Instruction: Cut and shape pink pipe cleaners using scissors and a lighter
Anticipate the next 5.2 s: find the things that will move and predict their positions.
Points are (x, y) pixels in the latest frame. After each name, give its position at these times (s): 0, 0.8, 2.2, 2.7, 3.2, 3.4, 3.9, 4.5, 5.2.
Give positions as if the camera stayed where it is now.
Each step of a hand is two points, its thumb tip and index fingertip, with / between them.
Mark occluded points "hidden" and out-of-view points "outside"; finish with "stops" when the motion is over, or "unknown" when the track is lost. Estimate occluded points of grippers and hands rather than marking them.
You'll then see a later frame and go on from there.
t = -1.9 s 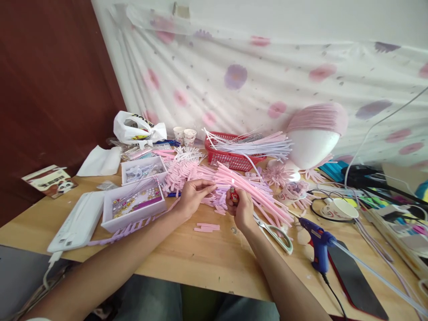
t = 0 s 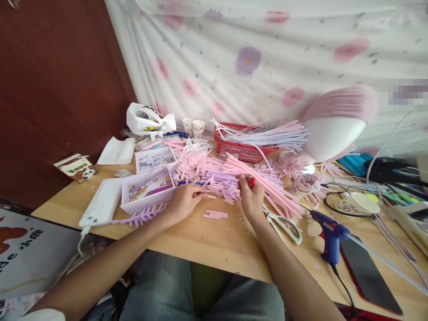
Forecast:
red lighter: (251, 183) (250, 180) (237, 188) (238, 188) (238, 189) (242, 188) (251, 183) (254, 184) (247, 185)
short pink pipe cleaner piece: hidden (222, 184) (226, 174) (227, 175) (228, 175) (228, 175) (229, 176) (231, 175) (222, 174)
left hand: (206, 194)/(208, 195) (225, 188)/(225, 192) (228, 177)/(226, 175) (229, 178)/(227, 176) (229, 178)/(227, 177) (230, 179)/(227, 177) (230, 178)/(227, 178) (230, 178)/(227, 177) (228, 178)/(227, 182)

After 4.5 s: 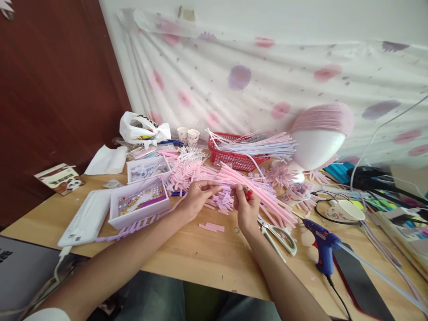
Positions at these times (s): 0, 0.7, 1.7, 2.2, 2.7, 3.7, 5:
red lighter: (248, 194) (242, 195) (234, 196) (235, 197) (247, 194) (249, 193) (251, 188)
left hand: (225, 189)/(222, 188) (223, 188)/(221, 192) (220, 188)/(219, 186) (221, 188)/(221, 188) (222, 188)/(221, 188) (223, 187)/(222, 190) (220, 230)/(216, 230)
right hand: (237, 186)/(232, 195) (226, 189)/(226, 188) (235, 189)/(231, 201) (235, 190)/(233, 203) (234, 188)/(232, 187) (236, 186)/(236, 193) (236, 187)/(237, 192)

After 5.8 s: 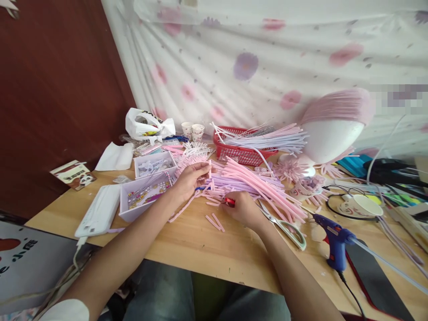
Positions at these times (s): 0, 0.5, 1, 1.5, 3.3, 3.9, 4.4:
red lighter: (229, 202) (251, 185) (257, 185) (242, 190) (241, 192) (255, 188) (257, 188)
short pink pipe cleaner piece: (210, 169) (228, 180) (231, 179) stops
left hand: (214, 168)/(213, 171) (230, 185)/(227, 185) (231, 184)/(227, 182) (228, 181)/(224, 179) stops
right hand: (225, 204)/(230, 210) (239, 180)/(236, 183) (242, 178)/(239, 184) (242, 182)/(239, 195) (241, 184)/(239, 198) (240, 181)/(238, 188) (240, 181)/(237, 187)

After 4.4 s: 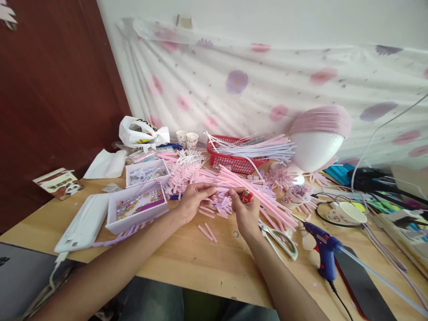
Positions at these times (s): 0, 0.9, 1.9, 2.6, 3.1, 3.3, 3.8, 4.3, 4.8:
red lighter: (247, 197) (238, 196) (230, 202) (231, 201) (243, 197) (243, 197) (242, 196) (243, 196) (231, 199)
short pink pipe cleaner piece: (223, 188) (216, 192) (220, 189) (222, 189) (222, 190) (223, 189) (222, 190) (224, 190) (203, 183)
left hand: (218, 190)/(216, 189) (222, 199)/(222, 187) (219, 192)/(218, 190) (220, 192)/(219, 191) (221, 192)/(219, 192) (220, 194)/(218, 191) (220, 196)/(218, 193) (220, 195)/(220, 193) (206, 177)/(206, 184)
right hand: (230, 190)/(228, 196) (222, 193)/(223, 198) (231, 193)/(228, 207) (232, 193)/(227, 206) (229, 191)/(228, 197) (233, 189)/(228, 198) (228, 190)/(226, 198) (231, 190)/(229, 201) (219, 198)/(224, 209)

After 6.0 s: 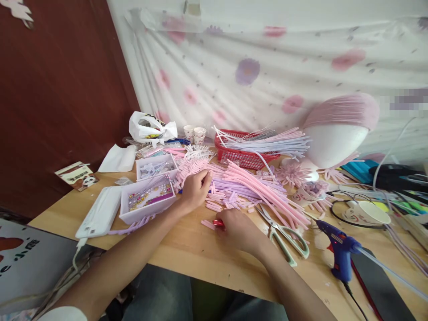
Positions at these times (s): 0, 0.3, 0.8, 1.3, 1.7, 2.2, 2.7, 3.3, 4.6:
red lighter: (219, 224) (223, 218) (251, 193) (260, 189) (263, 190) (252, 191) (241, 198) (239, 197) (250, 194)
short pink pipe cleaner piece: (226, 210) (229, 203) (234, 191) (232, 187) (234, 230) (224, 186) (228, 185) (228, 187) (231, 188)
short pink pipe cleaner piece: (208, 225) (209, 218) (234, 194) (232, 190) (235, 237) stops
left hand: (211, 173)/(203, 186) (213, 175)/(204, 187) (218, 181)/(220, 178) (231, 197)/(230, 188) (232, 234)/(242, 240) (231, 188)/(228, 186) (228, 187)/(224, 184) (229, 189)/(226, 186) (230, 191)/(227, 188)
right hand: (224, 228)/(226, 233) (224, 222)/(225, 226) (232, 192)/(234, 197) (241, 185)/(242, 188) (242, 185)/(242, 184) (235, 187)/(236, 187) (240, 187)/(237, 204) (239, 191)/(236, 202) (237, 187)/(234, 194)

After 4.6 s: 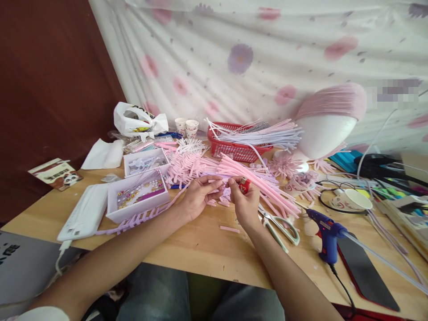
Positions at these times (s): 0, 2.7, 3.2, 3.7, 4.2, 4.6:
red lighter: (244, 186) (234, 190) (246, 186) stops
left hand: (223, 183)/(221, 180) (223, 182)/(221, 180) (222, 180)/(220, 182) (223, 179)/(220, 183) (225, 182)/(219, 190) (226, 187)/(224, 183)

